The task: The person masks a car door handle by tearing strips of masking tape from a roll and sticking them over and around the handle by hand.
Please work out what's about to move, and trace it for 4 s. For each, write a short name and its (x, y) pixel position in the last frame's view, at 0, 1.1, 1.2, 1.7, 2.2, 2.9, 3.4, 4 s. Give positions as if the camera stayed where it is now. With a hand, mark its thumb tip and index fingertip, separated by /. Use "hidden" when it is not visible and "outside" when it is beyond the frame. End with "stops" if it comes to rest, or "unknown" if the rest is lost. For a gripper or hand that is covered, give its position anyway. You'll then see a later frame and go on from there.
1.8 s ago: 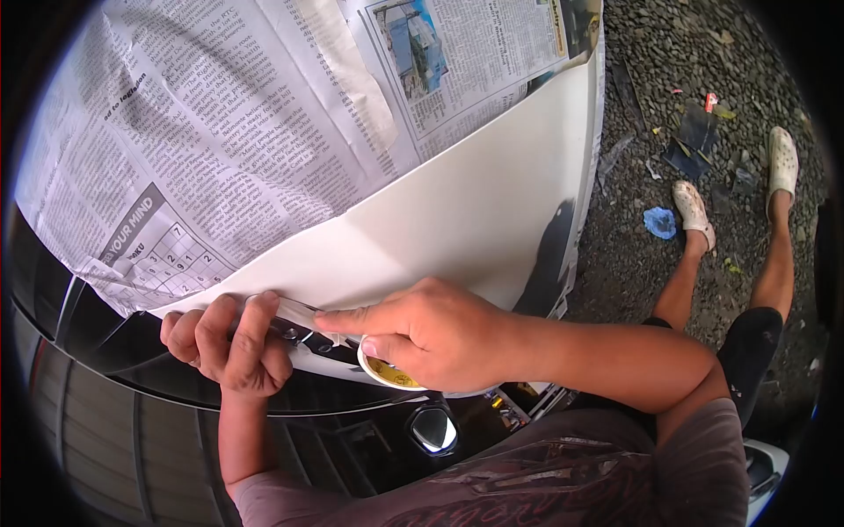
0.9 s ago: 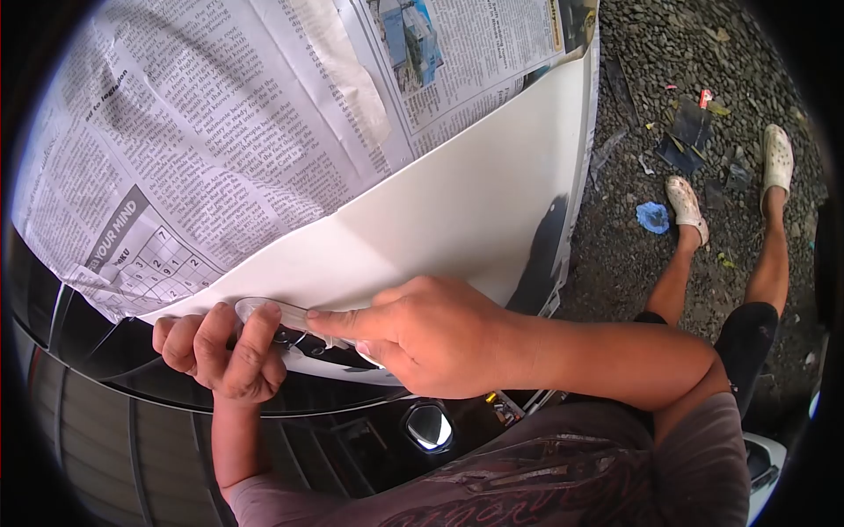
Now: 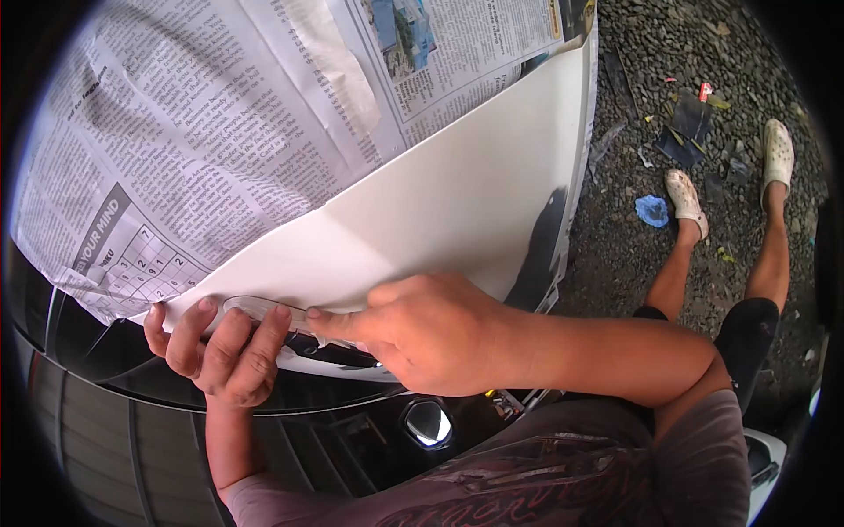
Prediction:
right hand: (364, 332)/(311, 322) (371, 338)/(328, 323) (376, 342)/(331, 323) (392, 355)/(350, 322) (390, 350)/(354, 319) (383, 339)/(348, 323) (374, 337)/(350, 324) (374, 334)/(355, 326)

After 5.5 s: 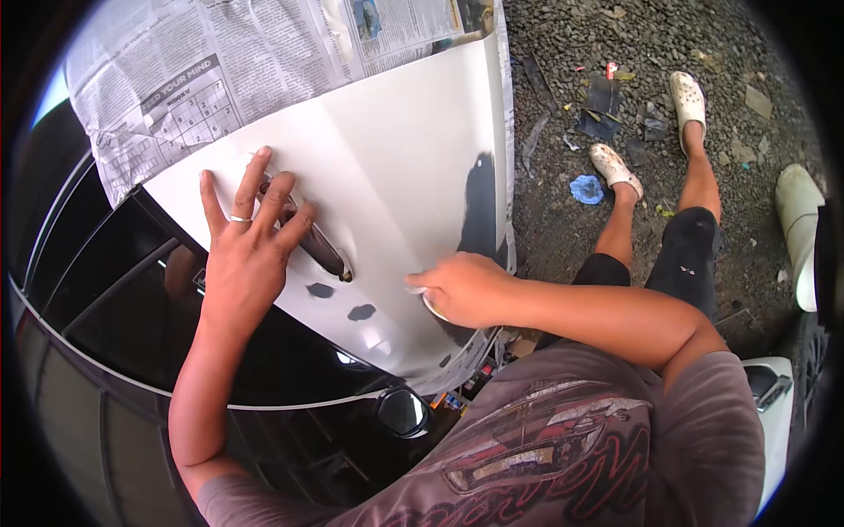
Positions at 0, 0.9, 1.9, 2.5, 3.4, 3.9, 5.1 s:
masking tape roll with yellow core: (438, 306) (625, 336) (335, 499) (293, 443) (213, 199) hidden (239, 248)
left hand: (268, 236)/(301, 214) (330, 234)/(276, 221) (352, 447)/(353, 430) (320, 402)/(324, 399) (283, 258)/(287, 255) (283, 245)/(286, 245) (323, 280)/(329, 278)
right hand: (431, 295)/(412, 286) (617, 320)/(604, 264) (367, 499)/(288, 469) (298, 442)/(295, 410) (226, 222)/(218, 184) (236, 203)/(232, 158) (257, 273)/(245, 238)

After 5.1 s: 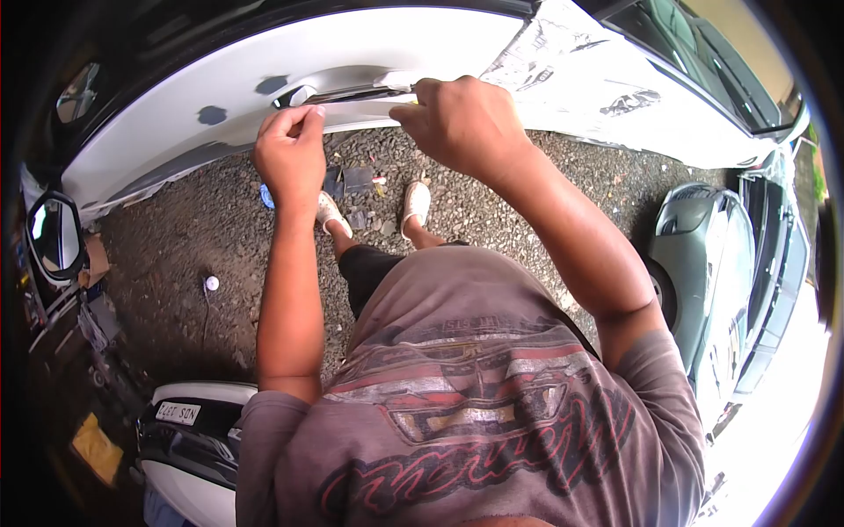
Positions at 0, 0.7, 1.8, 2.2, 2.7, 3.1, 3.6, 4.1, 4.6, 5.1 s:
masking tape roll with yellow core: (422, 96) hidden hidden hidden hidden hidden hidden hidden (484, 205) (489, 196)
left hand: (317, 109)/(312, 109) (298, 96)/(290, 99) (352, 140)/(359, 90) (365, 136)/(349, 86) (382, 137)/(393, 84) (386, 136)/(403, 83) (408, 124)/(449, 90) (403, 117)/(450, 83) (416, 165)/(444, 126) (414, 132)/(450, 87)
right hand: (401, 112)/(430, 111) (405, 89)/(436, 96) (405, 85)/(430, 90) (409, 85)/(430, 92) (429, 91)/(454, 101) (462, 85)/(483, 100) (462, 84)/(479, 106) (476, 96)/(483, 115) (482, 204)/(477, 209) (485, 194)/(481, 198)

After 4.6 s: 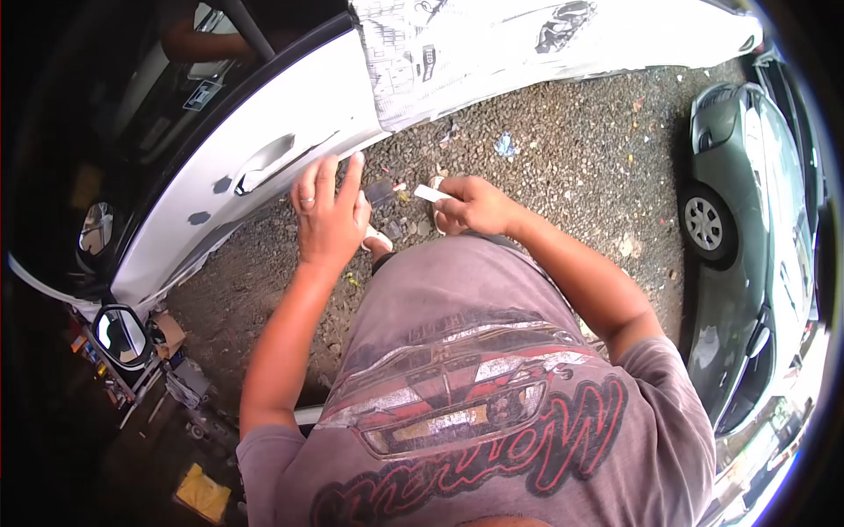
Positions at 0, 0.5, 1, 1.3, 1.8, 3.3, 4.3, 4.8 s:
masking tape roll with yellow core: (444, 204) (431, 201) (416, 201) (382, 215) (300, 241) (327, 152) (334, 148) (353, 124)
left hand: (359, 198)/(360, 157) (355, 163)/(356, 115) (315, 200)/(278, 171) (300, 225)/(266, 209) (293, 244)/(296, 235) (242, 194)/(245, 191) (246, 197)/(236, 197) (242, 194)/(234, 196)
right hand: (439, 206)/(442, 210) (422, 203)/(426, 205) (408, 204)/(417, 211) (380, 222)/(391, 223) (308, 260)/(312, 242) (324, 164)/(348, 152) (329, 161)/(355, 149) (335, 137)/(377, 127)

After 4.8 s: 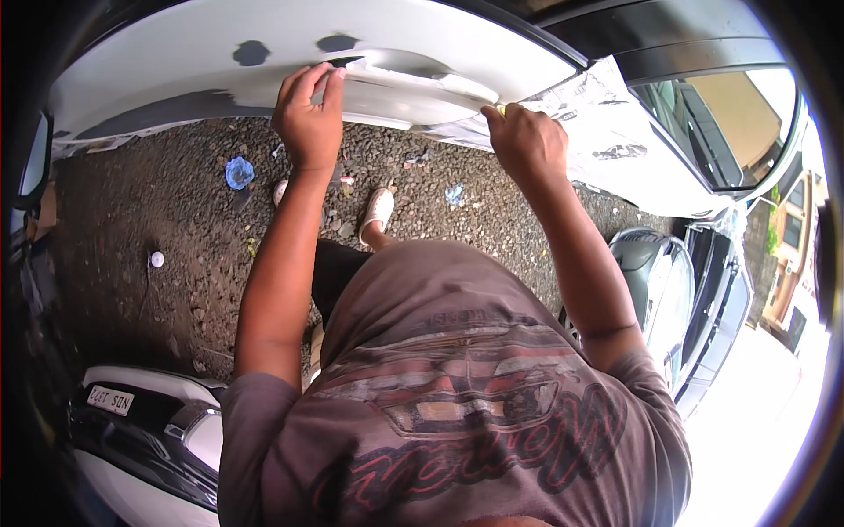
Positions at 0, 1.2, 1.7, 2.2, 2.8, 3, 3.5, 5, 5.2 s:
masking tape roll with yellow core: (502, 112) (500, 107) (500, 105) (498, 105) (503, 110) (503, 111) (503, 116) (493, 196) (498, 202)
left hand: (339, 71)/(328, 66) (446, 98)/(424, 94) (351, 73)/(342, 85) (466, 106)/(442, 126) (488, 106)/(457, 110) (487, 108)/(452, 114) (493, 110)/(454, 121) (483, 117)/(473, 106) (482, 110)/(472, 104)
right hand: (487, 108)/(509, 128) (485, 103)/(503, 123) (486, 103)/(505, 122) (488, 102)/(503, 124) (496, 113)/(501, 126) (495, 113)/(500, 125) (499, 114)/(498, 131) (495, 202)/(488, 212) (498, 207)/(488, 215)

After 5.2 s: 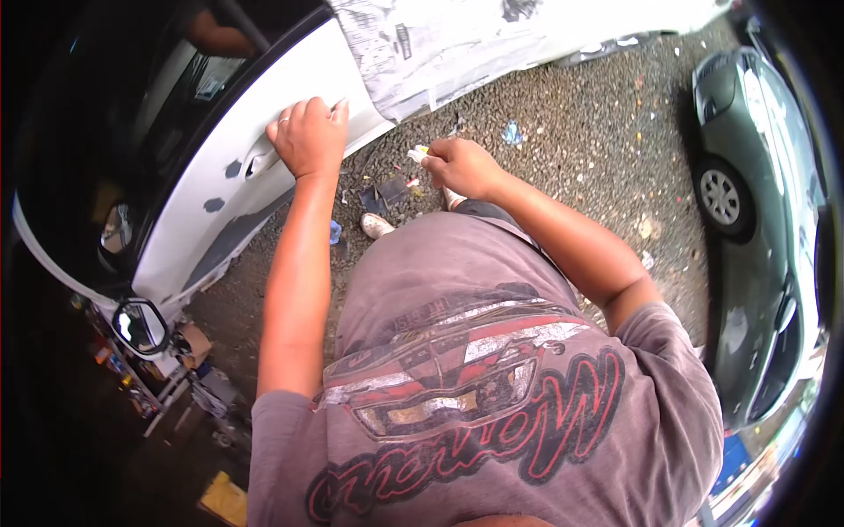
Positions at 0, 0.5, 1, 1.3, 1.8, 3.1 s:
masking tape roll with yellow core: (426, 155) (380, 196) (338, 246) (340, 234) (348, 152) hidden
left hand: (342, 108)/(324, 118) (341, 192)/(340, 176) (308, 237)/(305, 233) (311, 235)/(306, 232) (261, 194)/(258, 196) (258, 177)/(253, 183)
right hand: (423, 162)/(432, 170) (375, 213)/(372, 205) (333, 262)/(341, 253) (334, 254)/(341, 241) (351, 176)/(360, 167) (341, 135)/(363, 136)

